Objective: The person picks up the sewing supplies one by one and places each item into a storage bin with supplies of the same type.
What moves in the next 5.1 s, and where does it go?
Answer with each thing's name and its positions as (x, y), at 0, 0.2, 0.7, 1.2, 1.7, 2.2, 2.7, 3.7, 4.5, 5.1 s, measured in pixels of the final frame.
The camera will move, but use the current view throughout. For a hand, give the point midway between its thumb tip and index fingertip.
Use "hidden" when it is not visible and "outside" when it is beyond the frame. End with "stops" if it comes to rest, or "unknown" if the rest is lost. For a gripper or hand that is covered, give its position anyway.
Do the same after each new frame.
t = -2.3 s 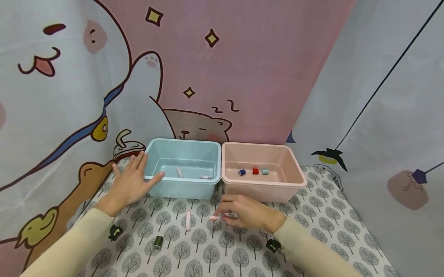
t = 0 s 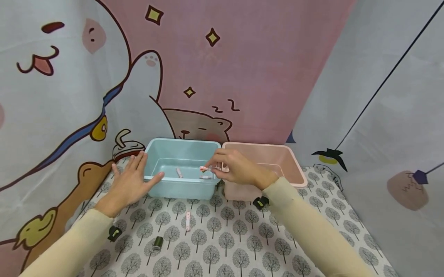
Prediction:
small pink clip with darker tip: (207, 168) (206, 163) (205, 156) (204, 148) (204, 145) (203, 144) (205, 169) stops
right hand: (214, 170) (213, 166) (211, 158) (210, 150) (211, 147) (208, 145) (209, 148) (206, 166) (192, 195) (179, 221)

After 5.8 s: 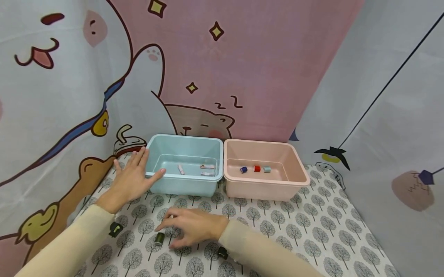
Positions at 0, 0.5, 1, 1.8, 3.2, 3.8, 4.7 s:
dark green thread spool: (160, 239) (160, 239) (161, 239) (163, 237) (192, 211) (206, 199) (226, 176)
right hand: (166, 241) (160, 244) (163, 244) (166, 242) (194, 216) (207, 204) (226, 180)

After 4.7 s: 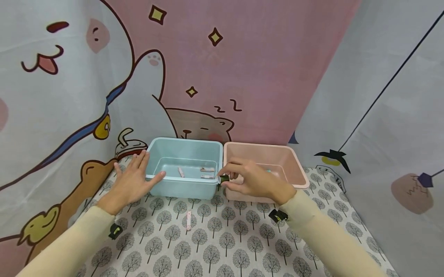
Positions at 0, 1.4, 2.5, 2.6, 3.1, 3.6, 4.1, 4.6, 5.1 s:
dark green thread spool: (225, 178) (240, 154) (240, 147) (240, 147) (239, 147) (236, 172) stops
right hand: (225, 183) (243, 157) (243, 149) (242, 149) (242, 150) (243, 149) (244, 148) (242, 159) (235, 171)

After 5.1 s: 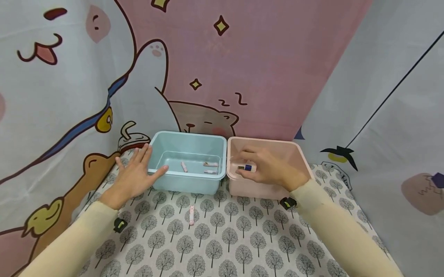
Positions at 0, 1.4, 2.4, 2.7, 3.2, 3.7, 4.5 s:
right hand: (240, 168) (209, 206) (196, 222) (194, 224) (195, 223) (198, 223) (197, 215)

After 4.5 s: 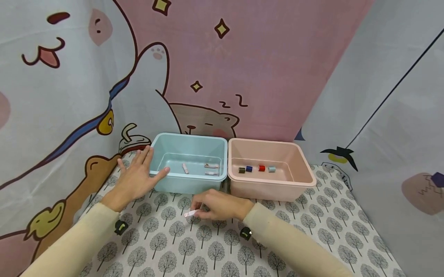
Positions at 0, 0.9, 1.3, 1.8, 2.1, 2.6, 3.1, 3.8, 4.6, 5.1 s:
small pale pink clip: (192, 213) (191, 206) (190, 196) (192, 178) (192, 167) (193, 156) (195, 148) (193, 142) (191, 135) (194, 168)
right hand: (199, 216) (197, 209) (197, 199) (198, 182) (199, 170) (200, 159) (201, 150) (199, 143) (197, 136) (197, 135)

